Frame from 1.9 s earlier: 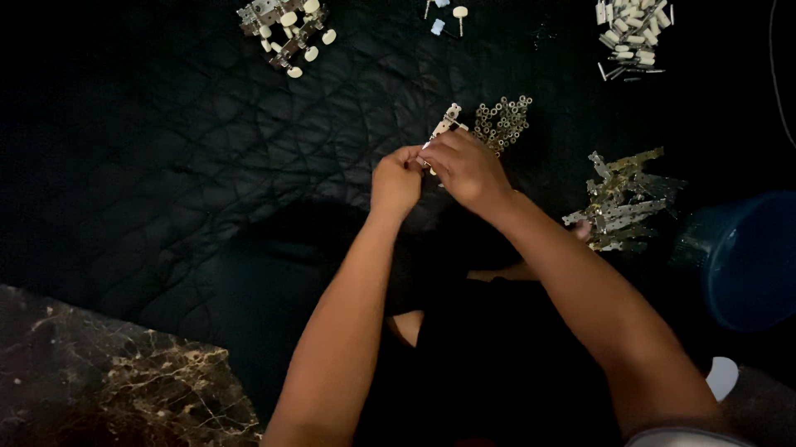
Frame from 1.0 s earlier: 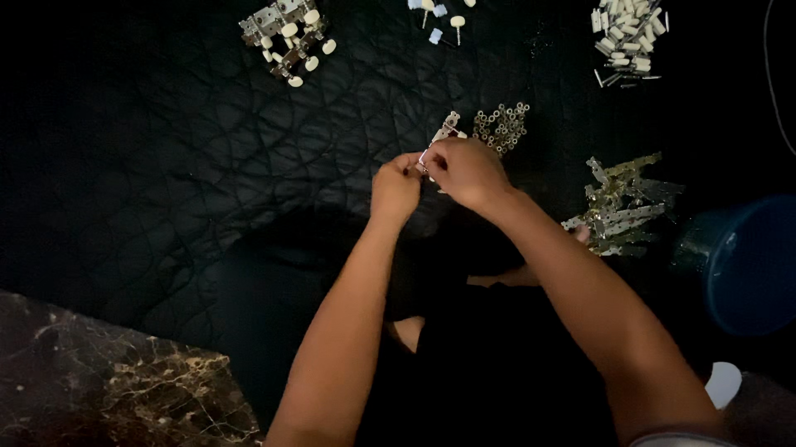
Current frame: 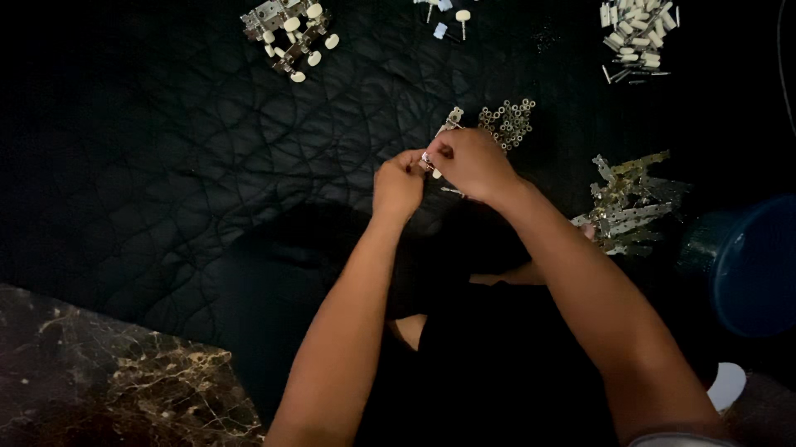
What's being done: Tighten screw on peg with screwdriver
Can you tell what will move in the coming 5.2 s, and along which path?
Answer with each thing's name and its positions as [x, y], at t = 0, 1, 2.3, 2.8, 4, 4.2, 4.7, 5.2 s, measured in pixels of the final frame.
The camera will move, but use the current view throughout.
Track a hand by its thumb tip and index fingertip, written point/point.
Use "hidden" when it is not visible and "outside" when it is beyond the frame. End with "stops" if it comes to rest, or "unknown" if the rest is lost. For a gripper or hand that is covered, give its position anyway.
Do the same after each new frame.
red and white striped screwdriver: [460, 192] [460, 192] [460, 192] [460, 192] [460, 192] [460, 192] [460, 192] [477, 198]
right hand: [433, 154]/[432, 159] [432, 156]/[431, 160] [420, 158]/[433, 167] [425, 161]/[441, 164] [430, 156]/[439, 165] [431, 157]/[439, 164] [432, 155]/[439, 164] [493, 220]/[497, 185]

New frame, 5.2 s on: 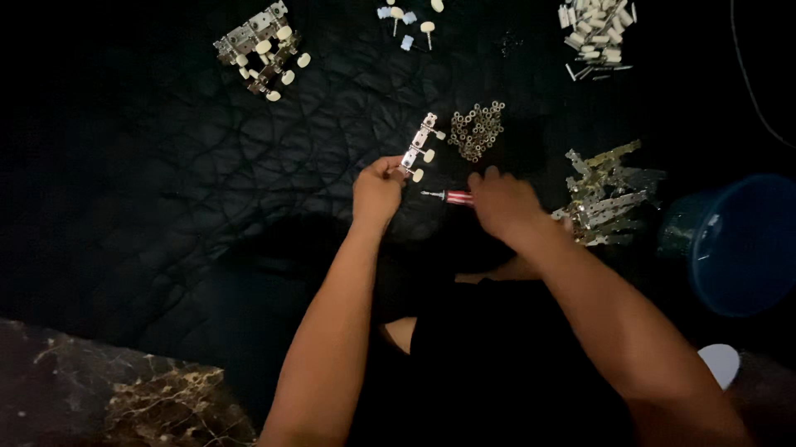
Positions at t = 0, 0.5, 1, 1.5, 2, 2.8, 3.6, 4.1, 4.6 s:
red and white striped screwdriver: [458, 197] [450, 190] [438, 174] [435, 175] [433, 176] [426, 153] [415, 157] [410, 158] [420, 156]
metal guitar tuner plate with three white pegs: [418, 144] [421, 144] [421, 142] [421, 143] [421, 144] [415, 149] [410, 162] [408, 165] [412, 153]
right hand: [474, 218]/[476, 184] [464, 210]/[464, 188] [447, 193]/[450, 179] [444, 191]/[440, 176] [444, 191]/[442, 178] [424, 162]/[422, 139] [412, 144]/[421, 140] [402, 165]/[405, 145] [414, 137]/[427, 145]

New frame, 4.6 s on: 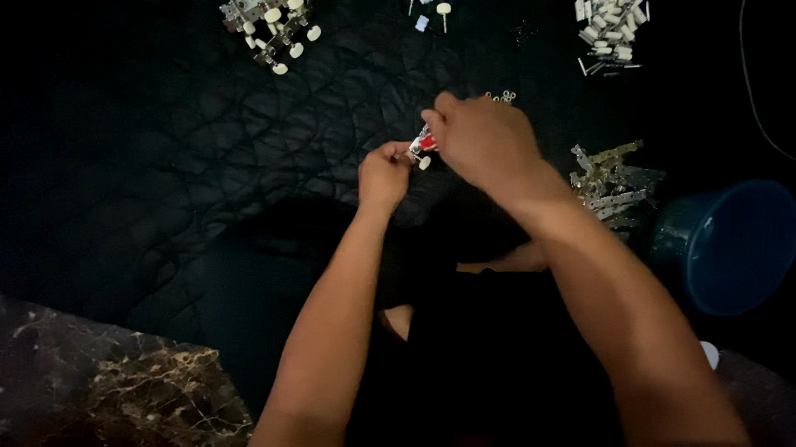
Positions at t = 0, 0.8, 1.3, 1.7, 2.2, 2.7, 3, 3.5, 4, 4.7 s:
metal guitar tuner plate with three white pegs: [420, 139] [421, 138] [415, 147] [418, 144] [422, 134] [410, 155] [410, 155] [414, 151] [407, 151] [415, 143]
right hand: [429, 120]/[441, 130] [432, 155]/[440, 136] [423, 150]/[424, 130] [429, 121]/[442, 130] [436, 159]/[441, 130] [416, 139]/[424, 121] [415, 146]/[421, 126] [408, 118]/[435, 116] [405, 148]/[410, 133] [416, 146]/[420, 129]

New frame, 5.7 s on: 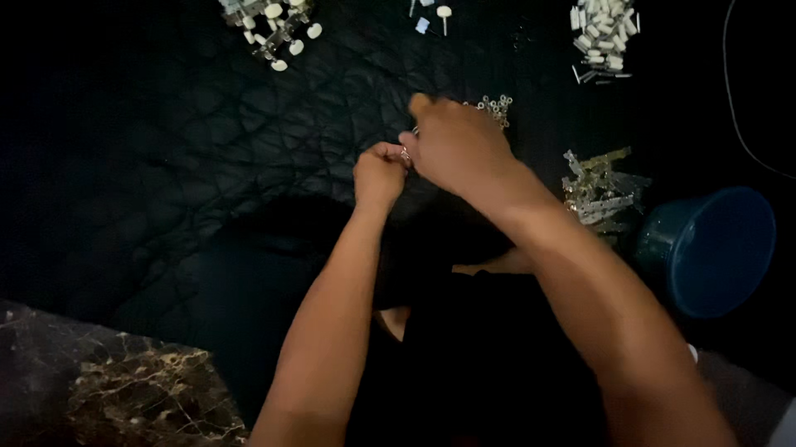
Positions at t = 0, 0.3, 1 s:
metal guitar tuner plate with three white pegs: [407, 151] [437, 107] [414, 140]

